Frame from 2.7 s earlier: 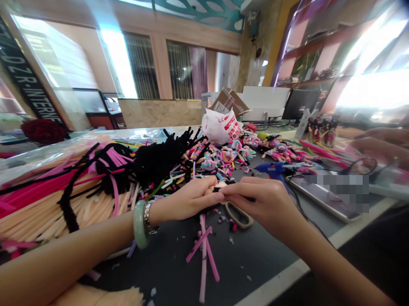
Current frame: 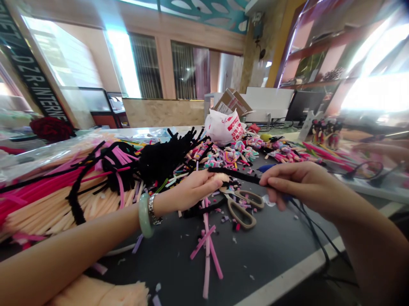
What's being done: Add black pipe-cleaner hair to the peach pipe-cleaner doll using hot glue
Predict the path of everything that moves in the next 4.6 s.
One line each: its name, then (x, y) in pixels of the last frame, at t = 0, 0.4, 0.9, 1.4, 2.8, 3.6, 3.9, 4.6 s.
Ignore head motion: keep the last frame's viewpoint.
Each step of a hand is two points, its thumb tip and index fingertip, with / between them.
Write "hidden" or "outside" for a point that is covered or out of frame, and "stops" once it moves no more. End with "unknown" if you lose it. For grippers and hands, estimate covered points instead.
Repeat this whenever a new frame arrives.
black pipe cleaner: (240, 175) (243, 170) (238, 173) (234, 178) (230, 189) (240, 202) (238, 200) (229, 191)
left hand: (223, 179)/(221, 191) (223, 179)/(214, 189) (223, 178)/(216, 187) (222, 180)/(215, 187) (228, 191)/(213, 191) stops
right hand: (266, 180)/(263, 186) (262, 181)/(257, 180) (251, 173)/(262, 193) (248, 182)/(248, 188) (230, 183)/(260, 199) (232, 188)/(249, 191) (234, 187)/(241, 189) (237, 190)/(225, 187)

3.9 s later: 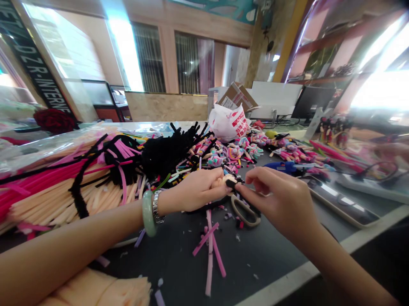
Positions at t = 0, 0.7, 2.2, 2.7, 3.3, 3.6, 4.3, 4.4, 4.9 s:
peach pipe-cleaner doll with a black hair strand: (228, 180) (226, 179) (229, 181) (212, 194) (207, 190) (208, 188) (208, 191) (208, 193) (220, 207)
black pipe cleaner: (244, 198) (236, 188) (242, 191) (245, 189) (250, 193) (250, 192) (249, 177) (244, 192) hidden
left hand: (233, 187)/(216, 188) (232, 186)/(218, 188) (236, 187)/(222, 194) (231, 178)/(226, 187) (223, 167)/(202, 196) (221, 164)/(216, 185) (225, 189)/(216, 184) (229, 196)/(217, 186) (238, 226)/(230, 217)
right hand: (240, 185)/(248, 186) (243, 187)/(231, 184) (244, 192)/(232, 192) (250, 186)/(245, 187) (243, 184)/(240, 182) (242, 183)/(241, 180) (262, 184)/(256, 185) (255, 190)/(250, 192) (240, 202)/(234, 190)

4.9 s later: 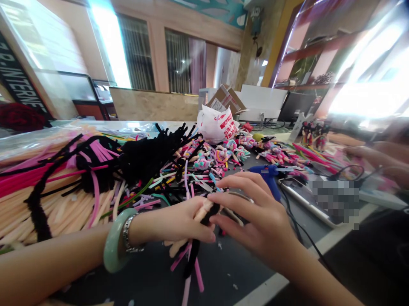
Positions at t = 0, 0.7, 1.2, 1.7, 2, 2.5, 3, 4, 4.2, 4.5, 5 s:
peach pipe-cleaner doll with a black hair strand: (199, 217) (207, 214) (204, 204) (204, 202) (204, 202) (205, 201) (204, 205) (197, 206) stops
blue hot glue gun: (268, 175) (268, 175) (268, 175) (268, 175) (268, 175) (268, 175) (268, 175) (254, 182) (248, 184) (245, 185) (245, 185)
left hand: (216, 237)/(209, 228) (205, 230)/(209, 225) (200, 216)/(201, 213) (203, 211)/(194, 208) (216, 203)/(209, 212) (214, 188)/(211, 211) (210, 201)/(210, 215) (209, 199)/(209, 209) (208, 199)/(208, 210) (208, 203)/(207, 213) (208, 204)/(207, 216)
right hand: (218, 213)/(211, 200) (220, 212)/(215, 201) (217, 203)/(212, 195) (217, 203)/(214, 191) (220, 201)/(220, 179) (224, 195)/(224, 180) (267, 190)/(280, 199) (254, 192)/(259, 207) (249, 195)/(256, 211) (245, 196)/(254, 212) (245, 196)/(253, 212)

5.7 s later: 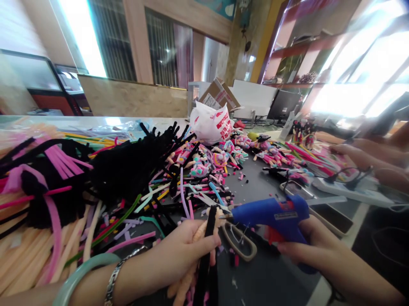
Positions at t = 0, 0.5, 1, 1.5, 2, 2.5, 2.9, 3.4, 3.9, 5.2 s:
left hand: (221, 234)/(216, 244) (220, 243)/(216, 250) (223, 243)/(219, 249) (222, 243)/(218, 249) (222, 245)/(218, 246) (221, 243)/(218, 246) (224, 243)/(220, 246) (223, 249)/(219, 247) (224, 249)/(218, 245) unknown
right hand: (273, 240)/(269, 228) (264, 231)/(262, 228) (261, 225)/(260, 228) (262, 227)/(263, 232) (263, 230)/(262, 230) (265, 232)/(262, 229) (265, 234)/(263, 226) (263, 227)/(263, 229) (268, 241)/(265, 233) (284, 236)/(283, 242)

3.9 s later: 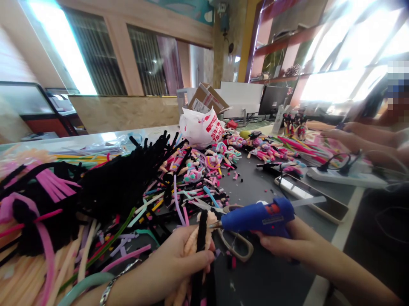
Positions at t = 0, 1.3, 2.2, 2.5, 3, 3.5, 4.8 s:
peach pipe-cleaner doll with a black hair strand: (197, 241) hidden (201, 251) (201, 250) (201, 248) (201, 248) (199, 244)
blue hot glue gun: (265, 218) (269, 216) (278, 219) (279, 224) (280, 222) (276, 223) (273, 230)
right hand: (257, 240)/(257, 232) (269, 234)/(272, 240) (275, 236)/(269, 239) (277, 245)/(273, 246) (275, 241)/(270, 241) (269, 244)/(265, 240) (267, 252)/(264, 238)

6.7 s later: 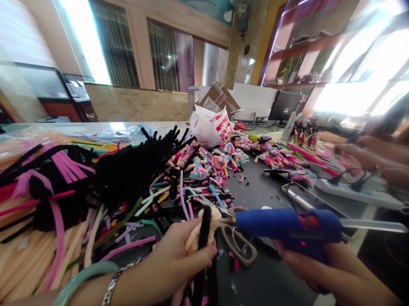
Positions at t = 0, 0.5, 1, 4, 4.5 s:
blue hot glue gun: (294, 229) (288, 230) (282, 231) hidden hidden
left hand: (217, 249)/(214, 249) (216, 247)/(219, 240) (217, 251)/(218, 246) (206, 243)/(209, 255) (205, 243)/(208, 256)

